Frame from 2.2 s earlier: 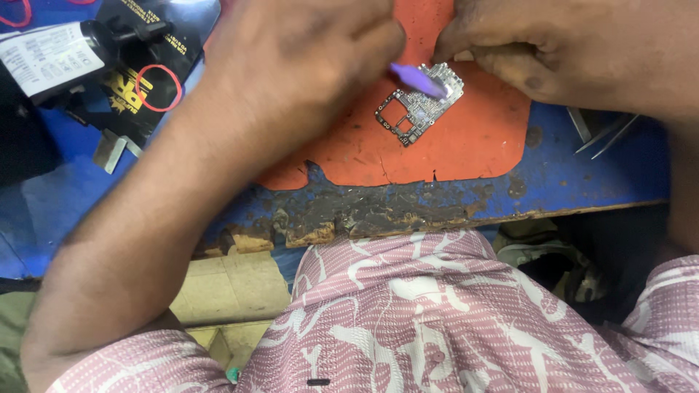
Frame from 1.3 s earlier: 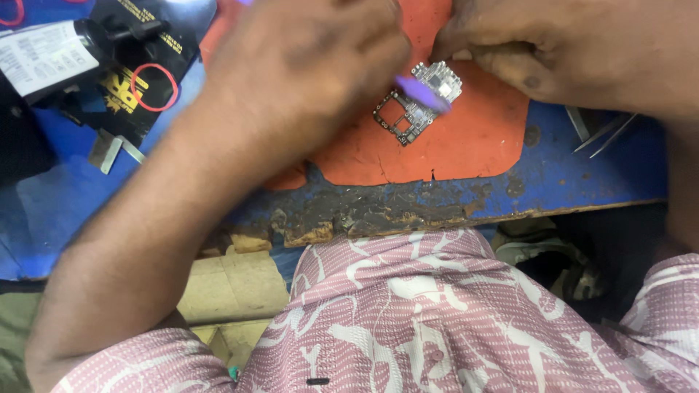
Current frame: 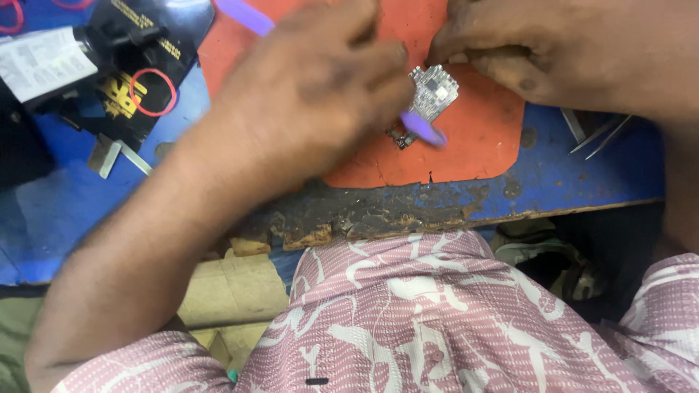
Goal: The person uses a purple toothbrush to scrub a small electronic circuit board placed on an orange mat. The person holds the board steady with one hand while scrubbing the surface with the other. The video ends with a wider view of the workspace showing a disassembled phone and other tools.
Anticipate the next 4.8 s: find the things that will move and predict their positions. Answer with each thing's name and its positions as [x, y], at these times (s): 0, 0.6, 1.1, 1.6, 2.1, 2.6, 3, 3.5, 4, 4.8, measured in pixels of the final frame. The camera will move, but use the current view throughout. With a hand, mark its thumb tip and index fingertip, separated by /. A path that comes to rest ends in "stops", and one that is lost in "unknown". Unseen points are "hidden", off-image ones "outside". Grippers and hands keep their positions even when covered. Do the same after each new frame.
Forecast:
purple toothbrush: [410, 120] [412, 125] [386, 83] [412, 103] [391, 65] [438, 141] [390, 122] [488, 7] [499, 18] [488, 46]
left hand: [376, 115]/[367, 106] [379, 113]/[367, 104] [357, 87]/[348, 79] [370, 83]/[364, 76] [356, 75]/[355, 67] [382, 132]/[399, 104] [413, 127]/[417, 117] [379, 155]/[411, 48] [373, 152]/[397, 76] [363, 147]/[387, 73]
right hand: [470, 67]/[442, 53] [467, 65]/[440, 56] [474, 59]/[439, 53] [472, 59]/[437, 45] [475, 57]/[442, 51] [474, 34]/[459, 23] [448, 133]/[438, 91] [497, 48]/[493, 32] [538, 13]/[520, 8] [529, 9]/[510, 9]

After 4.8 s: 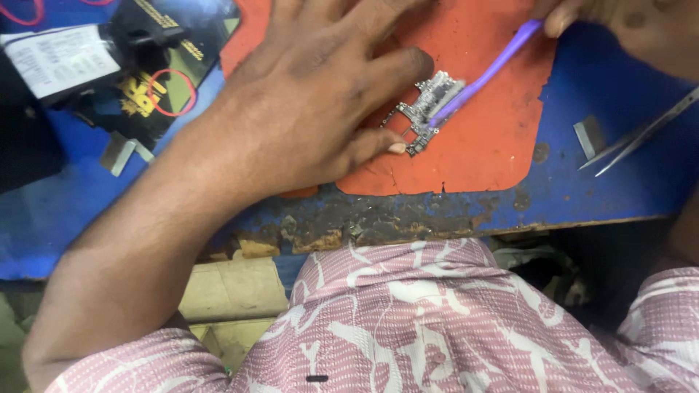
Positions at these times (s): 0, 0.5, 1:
right hand: [547, 23]/[529, 23] [550, 35]/[532, 32] [549, 38]/[522, 36]

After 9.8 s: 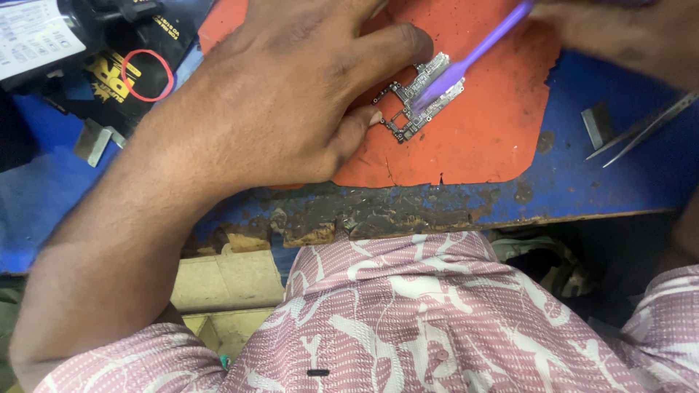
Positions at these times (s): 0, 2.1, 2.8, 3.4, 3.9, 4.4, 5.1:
purple toothbrush: [494, 36] [510, 37] [504, 19] [474, 43] [502, 23] [467, 49] [470, 53]
right hand: [539, 36]/[527, 15] [536, 50]/[522, 30] [533, 51]/[521, 31] [531, 50]/[519, 32] stops

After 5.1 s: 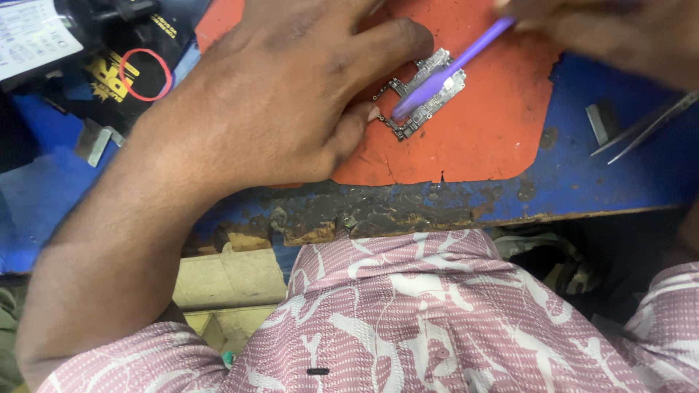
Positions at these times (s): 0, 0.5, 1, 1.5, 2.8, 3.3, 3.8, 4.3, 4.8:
purple toothbrush: [474, 50] [504, 32] [487, 56] [511, 46] [489, 36] [480, 44] [494, 23] [484, 32] [451, 30]
left hand: [362, 105]/[416, 51] [370, 101]/[420, 54] [367, 102]/[419, 54] [372, 106]/[420, 55] [364, 109]/[419, 70] [356, 114]/[425, 59] [361, 110]/[423, 57] [360, 102]/[431, 43] [361, 84]/[423, 27]
right hand: [534, 50]/[521, 33] [533, 51]/[520, 34] [529, 57]/[518, 40] [528, 58]/[513, 41] [538, 25]/[523, 10] [543, 31]/[528, 6] [551, 11]/outside [552, 16]/[541, 2] [530, 29]/[513, 18]

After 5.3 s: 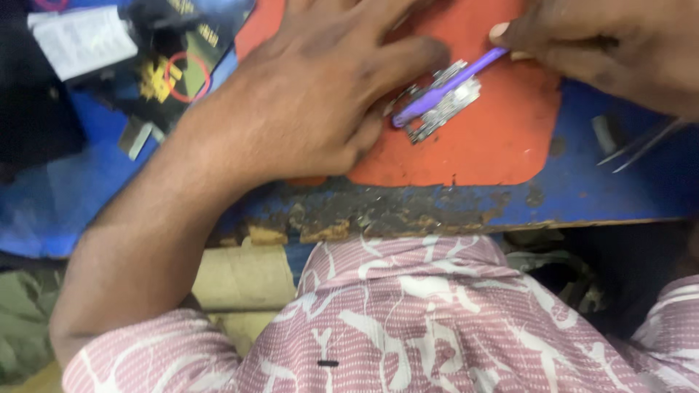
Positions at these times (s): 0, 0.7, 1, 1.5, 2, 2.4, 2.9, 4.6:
purple toothbrush: [472, 70] [484, 63] [489, 59] [469, 75] [487, 75] [462, 107] [496, 71] [498, 53]
left hand: [367, 109]/[432, 61] [358, 119]/[415, 74] [360, 117]/[411, 74] [355, 118]/[410, 69] [361, 121]/[415, 75] [351, 129]/[411, 82] [352, 120]/[409, 74] [357, 120]/[409, 73]

